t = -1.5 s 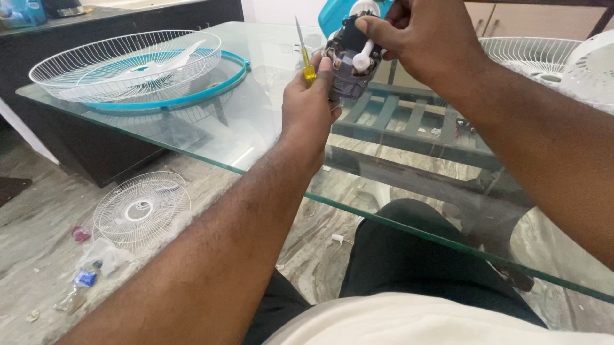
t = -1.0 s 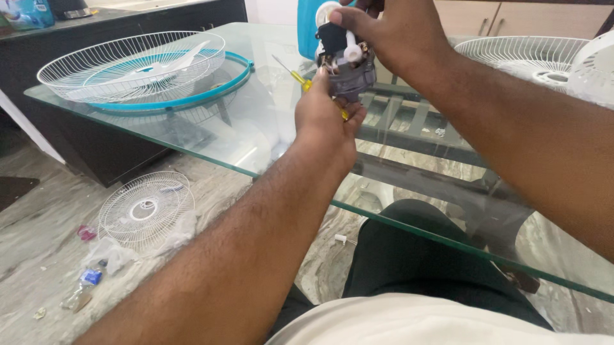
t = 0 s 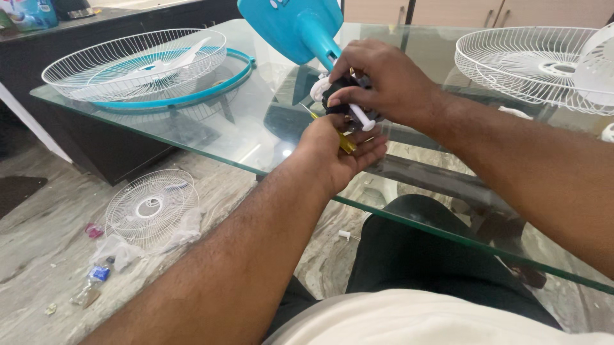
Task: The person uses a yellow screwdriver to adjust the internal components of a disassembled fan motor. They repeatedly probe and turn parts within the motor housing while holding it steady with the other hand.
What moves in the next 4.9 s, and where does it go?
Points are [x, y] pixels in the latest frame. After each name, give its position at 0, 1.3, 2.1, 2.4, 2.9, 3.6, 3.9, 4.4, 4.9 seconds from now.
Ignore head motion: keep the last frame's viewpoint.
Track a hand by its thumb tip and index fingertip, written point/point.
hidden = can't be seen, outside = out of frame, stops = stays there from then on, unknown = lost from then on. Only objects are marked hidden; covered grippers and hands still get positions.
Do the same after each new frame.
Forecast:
yellow screwdriver: [340, 140] [282, 97] [389, 113] [388, 116] stops
blue table fan body with exposed motor: [323, 46] [297, 42] [300, 49] stops
left hand: [343, 117]/[363, 120] [298, 98]/[303, 125] [348, 103]/[337, 88] [344, 108]/[331, 85] [340, 112]/[332, 94] [340, 112]/[337, 96] [340, 110]/[329, 94] [341, 108]/[328, 86] [343, 108]/[330, 87]
right hand: [331, 105]/[335, 79] [368, 87]/[364, 80] [401, 122]/[387, 139] [405, 116]/[384, 126] [406, 115]/[388, 121] [399, 115]/[386, 124] [395, 114]/[388, 128] [399, 113]/[393, 139] [394, 116]/[391, 139]

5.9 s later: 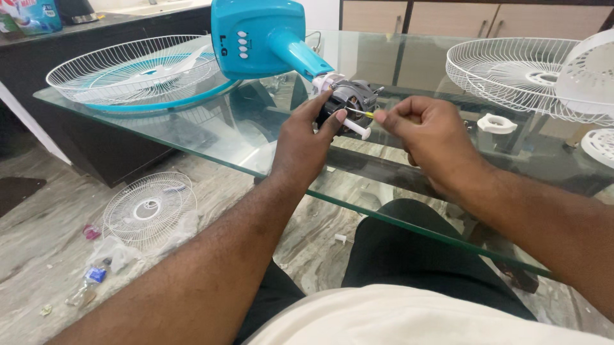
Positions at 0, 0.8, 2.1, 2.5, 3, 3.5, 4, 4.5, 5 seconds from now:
yellow screwdriver: [370, 115] [376, 119] [376, 113] [380, 119] [385, 118] [383, 107] [381, 118] [370, 113] [367, 116]
right hand: [383, 117]/[386, 124] [384, 116]/[389, 140] [381, 121]/[387, 114] [385, 108]/[384, 137] [405, 95]/[394, 123] [385, 103]/[381, 106] [388, 127]/[383, 124] [380, 119]/[382, 119] [374, 126]/[380, 126]

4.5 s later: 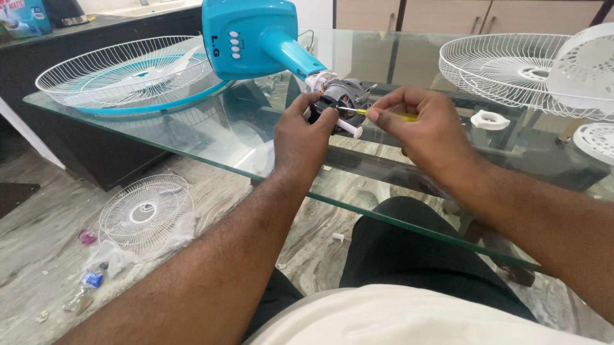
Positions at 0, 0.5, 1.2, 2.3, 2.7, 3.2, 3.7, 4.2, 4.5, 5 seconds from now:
yellow screwdriver: [366, 112] [363, 116] [366, 110] [358, 108] [356, 106] [360, 112] [371, 91] [355, 97] [369, 79] [377, 91]
left hand: [333, 114]/[320, 97] [336, 109]/[321, 93] [328, 106]/[328, 96] [324, 100]/[323, 106] [323, 102]/[321, 106] [321, 101]/[319, 103] [321, 109]/[317, 96] [324, 115]/[318, 96] stops
right hand: [375, 119]/[378, 118] [370, 125]/[376, 125] [373, 116]/[371, 120] [332, 131]/[357, 123] [329, 128]/[353, 121] [340, 129]/[356, 129] [355, 93]/[368, 99] [361, 103]/[362, 87] [371, 72]/[378, 71] [374, 70]/[383, 82]

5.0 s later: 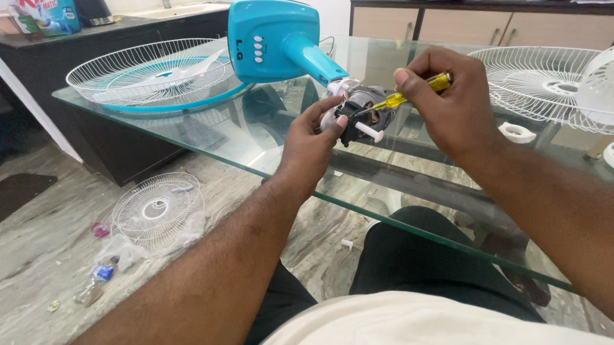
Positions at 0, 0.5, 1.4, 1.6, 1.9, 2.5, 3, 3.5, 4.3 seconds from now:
yellow screwdriver: [397, 98] [395, 100] [380, 99] [396, 101] [367, 88] [391, 82] [407, 114] [400, 120] [403, 126]
left hand: [345, 118]/[343, 96] [347, 120]/[345, 101] [345, 120]/[342, 99] [343, 119]/[344, 100] [349, 121]/[344, 99] [352, 121]/[342, 99] [351, 119]/[334, 103] [353, 117]/[333, 109] [354, 117]/[333, 109]
right hand: [396, 76]/[404, 89] [395, 78]/[403, 91] [368, 84]/[380, 92] [364, 103]/[373, 102] [345, 65]/[364, 83] [385, 49]/[389, 77] [415, 115]/[410, 118] [407, 121]/[408, 127] [412, 113]/[406, 147]

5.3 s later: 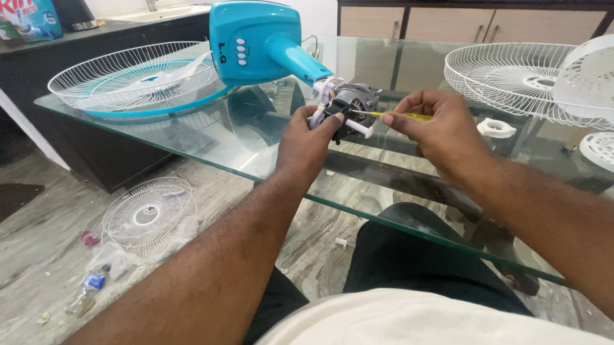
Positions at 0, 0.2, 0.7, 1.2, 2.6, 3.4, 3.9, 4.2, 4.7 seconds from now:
right hand: [386, 119]/[395, 117] [401, 98]/[393, 135] [396, 104]/[400, 127] [385, 123]/[394, 122] [396, 124]/[405, 118] [393, 109]/[393, 132] [392, 115]/[394, 136] [394, 100]/[402, 129] [390, 114]/[394, 128]

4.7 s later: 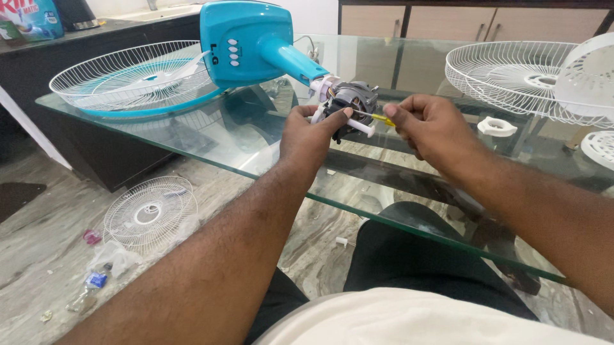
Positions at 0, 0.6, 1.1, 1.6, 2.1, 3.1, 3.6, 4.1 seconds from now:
right hand: [389, 112]/[393, 127] [381, 112]/[390, 130] [375, 128]/[388, 125] [394, 113]/[390, 116] [402, 102]/[394, 128] [390, 126]/[399, 118] [380, 122]/[393, 115] [383, 121]/[394, 122]

